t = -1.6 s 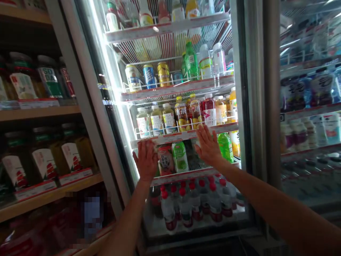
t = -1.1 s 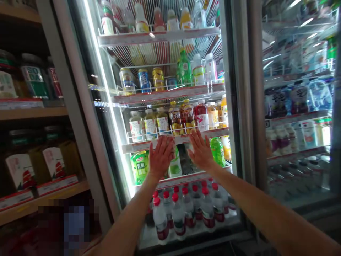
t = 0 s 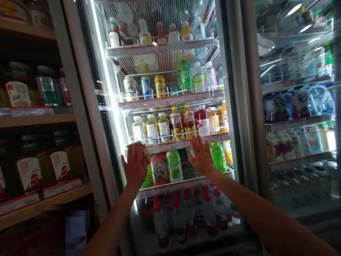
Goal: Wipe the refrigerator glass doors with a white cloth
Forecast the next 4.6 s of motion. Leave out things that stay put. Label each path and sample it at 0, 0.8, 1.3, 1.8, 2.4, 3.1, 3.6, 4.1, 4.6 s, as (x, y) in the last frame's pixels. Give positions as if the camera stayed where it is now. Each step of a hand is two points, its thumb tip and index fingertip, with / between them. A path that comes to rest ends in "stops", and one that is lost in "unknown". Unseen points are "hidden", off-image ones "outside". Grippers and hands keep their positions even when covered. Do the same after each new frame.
white cloth: (138, 154) (170, 159) (152, 164) (133, 160) (170, 156) (163, 150) (161, 149) (163, 146) (167, 144)
left hand: (147, 157)/(143, 145) (177, 164)/(178, 152) (158, 165)/(155, 153) (144, 161)/(135, 150) (174, 159)/(175, 148) (170, 155)/(171, 144) (167, 152)/(167, 141) (165, 150)/(165, 138) (172, 148)/(173, 136)

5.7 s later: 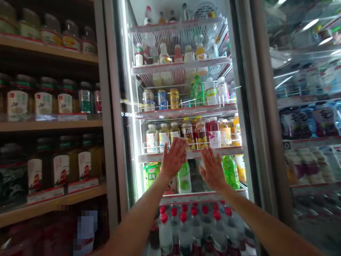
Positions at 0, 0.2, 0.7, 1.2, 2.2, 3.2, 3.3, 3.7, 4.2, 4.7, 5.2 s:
white cloth: (178, 149) (168, 145) (177, 139) (174, 135) (165, 134) (172, 136) (179, 140) (160, 141) (164, 146) (157, 152) (143, 155)
left hand: (183, 155)/(184, 143) (174, 149)/(175, 138) (181, 145)/(182, 133) (180, 139)/(180, 128) (172, 137)/(170, 125) (178, 139)/(177, 126) (184, 145)/(185, 133) (166, 143)/(162, 132) (170, 150)/(168, 138) (163, 156)/(161, 144) (149, 156)/(142, 146)
right hand: (201, 165)/(202, 151) (203, 164)/(203, 150) (198, 156)/(199, 142) stops

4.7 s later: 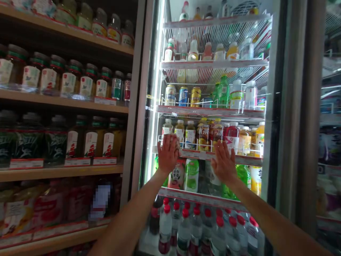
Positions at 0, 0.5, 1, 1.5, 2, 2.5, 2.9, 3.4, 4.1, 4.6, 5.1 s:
white cloth: (171, 145) (158, 145) (155, 152) (171, 153) (173, 149) (181, 148) (185, 146) (180, 141) (189, 140) (222, 134) (239, 135)
left hand: (176, 150)/(176, 139) (163, 148)/(159, 137) (161, 154)/(160, 143) (175, 157)/(175, 146) (177, 153)/(176, 142) (185, 153)/(186, 142) (189, 150)/(190, 138) (184, 146)/(183, 133) (170, 141)/(165, 130) (183, 144)/(178, 131) (187, 146)/(182, 132)
right hand: (211, 158)/(216, 144) (211, 158)/(215, 143) (211, 158)/(216, 144) (212, 157)/(216, 144) (211, 158)/(215, 144) (212, 157)/(216, 143) (212, 157)/(215, 144) (213, 157)/(215, 143) (176, 146)/(177, 136) (213, 139)/(216, 127) (228, 137)/(236, 123)

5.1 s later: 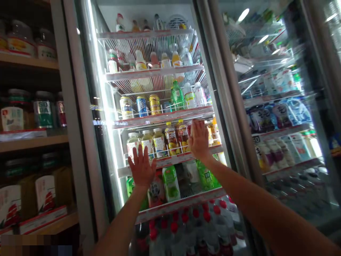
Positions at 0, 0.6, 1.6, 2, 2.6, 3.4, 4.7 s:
white cloth: (198, 132) (192, 133) (219, 138) (192, 150) (205, 150) (206, 155) (186, 172)
left hand: (155, 158)/(146, 146) (155, 158)/(146, 146) (155, 158)/(146, 146) (155, 159)/(146, 146) (155, 160)/(147, 148) (156, 169)/(149, 157) (156, 173)/(149, 161)
right hand: (191, 136)/(193, 123) (186, 142)/(185, 128) (209, 144)/(213, 131) (189, 160)/(185, 147) (200, 159)/(198, 146) (200, 164)/(202, 149) (185, 184)/(179, 171)

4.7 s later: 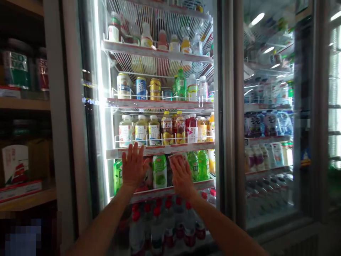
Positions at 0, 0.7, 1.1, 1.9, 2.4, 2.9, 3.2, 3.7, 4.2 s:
white cloth: (178, 163) (190, 161) (180, 159) (210, 151) (211, 145) (212, 140) (184, 146) (194, 143) (194, 132)
left hand: (148, 159)/(144, 146) (148, 160)/(144, 147) (147, 161)/(144, 147) (144, 164)/(143, 150) (144, 164)/(143, 151) (143, 164)/(143, 151) (144, 164)/(143, 151) (144, 164)/(143, 150) (139, 153)/(138, 138)
right hand: (176, 174)/(172, 161) (187, 169)/(185, 157) (179, 169)/(174, 157) (202, 155)/(206, 143) (205, 151)/(208, 138) (205, 145)/(209, 132) (183, 156)/(178, 143) (189, 151)/(188, 138) (189, 139)/(190, 124)

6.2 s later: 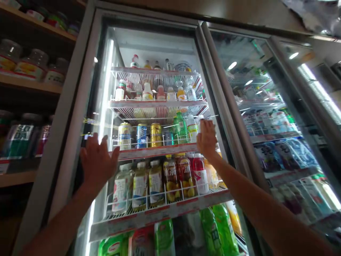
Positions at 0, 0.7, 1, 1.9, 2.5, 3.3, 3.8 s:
white cloth: (206, 129) (175, 109) (171, 98) (195, 85) (193, 74) (189, 75) (159, 102)
left hand: (120, 147)/(108, 137) (124, 115)/(115, 104) (126, 100)/(118, 90) (124, 101)/(118, 88) (119, 103)/(119, 87) (121, 102)/(121, 85) (120, 104)/(118, 91)
right hand: (198, 136)/(199, 121) (172, 119)/(170, 103) (173, 105)/(173, 89) (189, 92)/(191, 79) (185, 85)/(184, 74) (185, 85)/(181, 74) (160, 107)/(151, 97)

